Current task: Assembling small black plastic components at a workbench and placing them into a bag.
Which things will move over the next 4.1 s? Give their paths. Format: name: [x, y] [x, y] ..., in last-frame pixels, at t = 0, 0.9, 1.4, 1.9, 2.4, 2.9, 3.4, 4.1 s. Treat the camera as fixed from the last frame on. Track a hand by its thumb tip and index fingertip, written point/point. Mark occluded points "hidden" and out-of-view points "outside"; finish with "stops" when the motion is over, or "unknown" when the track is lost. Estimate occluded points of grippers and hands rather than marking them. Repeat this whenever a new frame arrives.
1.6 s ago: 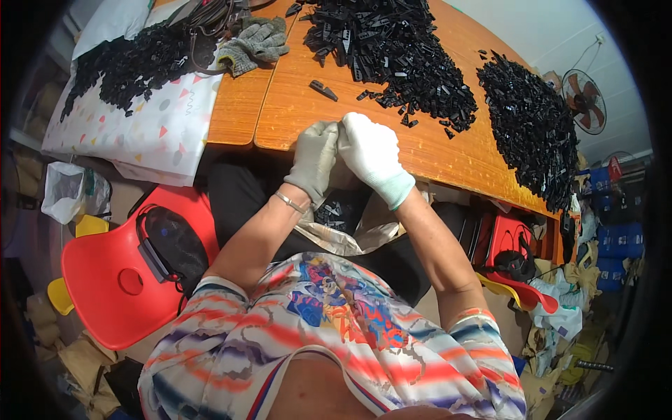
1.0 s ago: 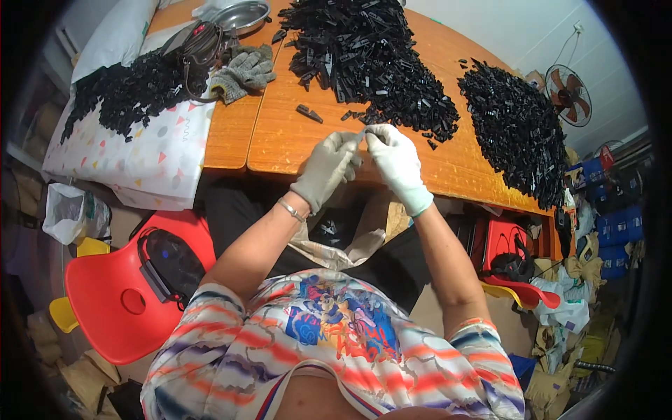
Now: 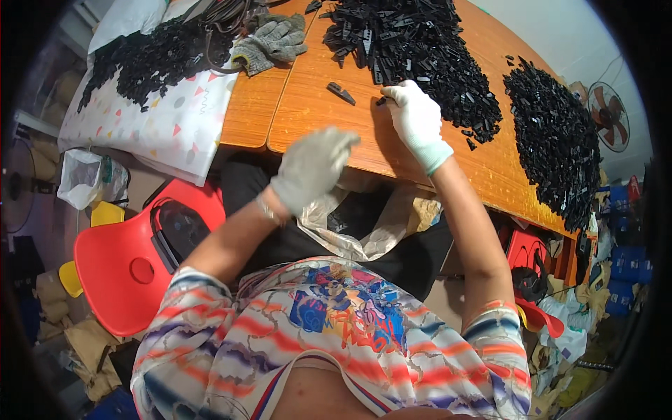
long black plastic clip piece: [341, 93] [349, 88] [357, 84] [359, 87] [360, 88] [365, 91] [370, 95] hidden
left hand: [345, 153]/[353, 142] [355, 96]/[355, 87] [353, 87]/[363, 88] [357, 90]/[363, 93] [358, 92]/[365, 94] [350, 88]/[357, 99] [365, 93]/[371, 97] [351, 161]/[361, 145]
right hand: [391, 100]/[387, 94] [376, 113]/[379, 114] [378, 85]/[375, 78] [370, 84]/[368, 75] [369, 83]/[366, 77] [357, 95]/[364, 94] [377, 97]/[379, 84] [396, 140]/[394, 144]

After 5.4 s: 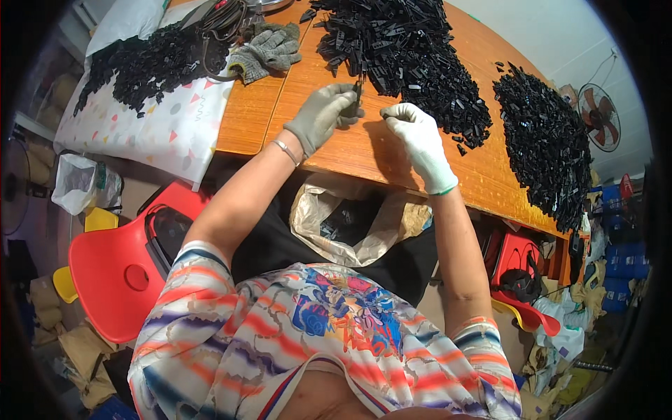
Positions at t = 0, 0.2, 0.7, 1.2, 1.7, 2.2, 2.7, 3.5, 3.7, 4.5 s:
long black plastic clip piece: [356, 98] [352, 108] [365, 103] [368, 103] [369, 104] [369, 109] [367, 108] hidden hidden [378, 112]
small black plastic insert: [384, 115] [378, 106] [375, 101] hidden hidden hidden hidden hidden hidden hidden
left hand: [351, 91]/[357, 91] [347, 95]/[363, 96] [359, 104]/[367, 105] [362, 105]/[369, 107] [364, 106]/[370, 108] [364, 111]/[370, 112] [361, 109]/[368, 111] [369, 103]/[372, 119] [368, 101]/[371, 116] [370, 107]/[375, 116]
right hand: [387, 116]/[384, 112] [387, 108]/[379, 105] [380, 96]/[377, 99] [384, 95]/[382, 95] [380, 96]/[378, 100] [377, 106]/[376, 104] [368, 110]/[375, 103] [373, 111]/[378, 106] [371, 109]/[377, 103] [388, 102]/[386, 107]

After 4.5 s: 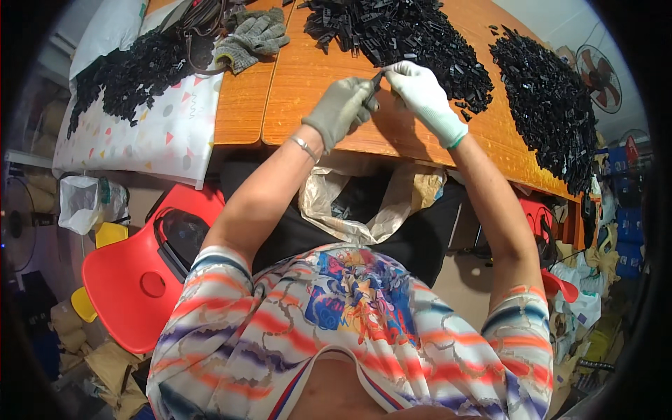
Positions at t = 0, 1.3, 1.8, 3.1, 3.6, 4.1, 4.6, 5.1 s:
small black plastic insert: hidden [408, 97] [396, 105] [383, 81] hidden hidden hidden hidden
left hand: [367, 80]/[373, 89] [349, 44]/[354, 39] [347, 63]/[351, 60] [383, 92]/[382, 88] [367, 87]/[377, 85] [367, 87]/[373, 92] stops
right hand: [385, 73]/[383, 78] [406, 101]/[413, 98] [397, 108]/[402, 108] [387, 85]/[385, 79] [392, 81]/[391, 75] [387, 83]/[385, 77] [387, 82]/[384, 77] [375, 91]/[381, 89]

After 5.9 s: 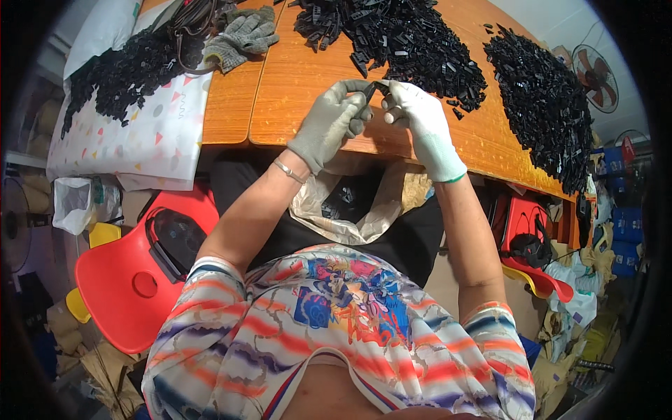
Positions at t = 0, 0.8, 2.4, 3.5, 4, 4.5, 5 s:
long black plastic clip piece: [359, 65] [359, 65] [364, 79] [363, 84] [368, 91] [373, 99] [369, 140]
left hand: [363, 93]/[367, 90] [346, 123]/[351, 114] [349, 78]/[362, 78] [356, 88]/[360, 92] [365, 75]/[371, 88] [363, 92]/[373, 93] [356, 143]/[365, 138]
right hand: [390, 89]/[383, 91] [435, 110]/[428, 100] [379, 73]/[378, 65] [363, 90]/[368, 83] [369, 86]/[376, 82] [399, 82]/[386, 87] [376, 123]/[376, 131]

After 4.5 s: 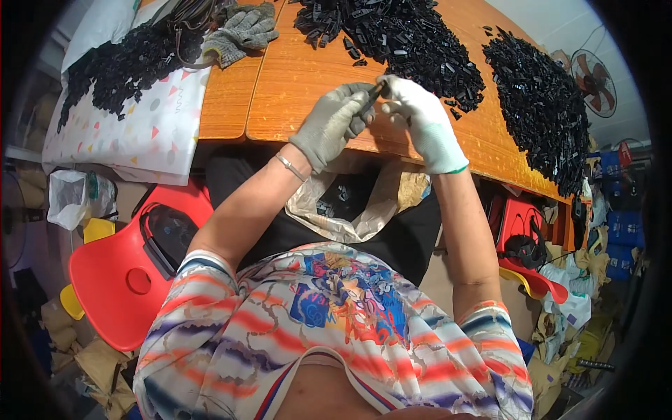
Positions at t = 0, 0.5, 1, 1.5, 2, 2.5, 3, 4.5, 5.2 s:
long black plastic clip piece: [373, 97] [367, 138] hidden hidden hidden hidden hidden hidden hidden
long black plastic clip piece: hidden hidden hidden hidden hidden hidden [363, 66] [367, 75] [369, 79]
small black plastic insert: hidden hidden hidden hidden hidden [376, 114] [382, 70] hidden hidden
left hand: [363, 90]/[373, 91] [354, 141]/[363, 136] [356, 71]/[353, 63] [355, 62]/[358, 55] [356, 57]/[357, 54] [345, 58]/[340, 53] [353, 66]/[364, 66] [360, 77]/[364, 82] [360, 78]/[368, 81]
right hand: [399, 81]/[386, 86] [375, 121]/[375, 129] [396, 90]/[393, 82] [399, 100]/[395, 95] [395, 111]/[396, 116] [385, 109]/[382, 113] [389, 76]/[387, 71] [368, 77]/[373, 70] [386, 69]/[380, 70]

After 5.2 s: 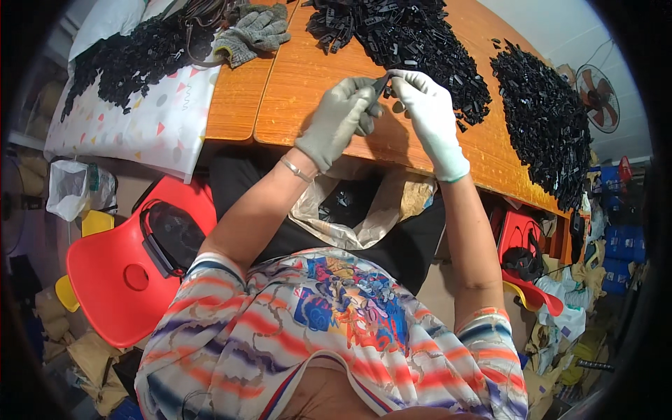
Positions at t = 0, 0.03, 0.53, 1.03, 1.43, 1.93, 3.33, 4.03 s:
long black plastic clip piece: hidden hidden hidden hidden [341, 49] [352, 79] [346, 88] [360, 96]
small black plastic insert: hidden hidden hidden hidden [370, 79] [360, 71] hidden hidden
left hand: [370, 85]/[376, 89] [366, 88]/[373, 92] [350, 146]/[358, 141] [322, 64]/[326, 49] [330, 44]/[325, 40] [344, 76]/[356, 75] [342, 93]/[349, 95] [355, 81]/[359, 90]
right hand: [396, 78]/[390, 79] [397, 80]/[388, 82] [359, 135]/[359, 144] [381, 80]/[380, 81] [375, 83]/[376, 80] [359, 75]/[357, 71] [352, 88]/[356, 80] [365, 87]/[368, 83]

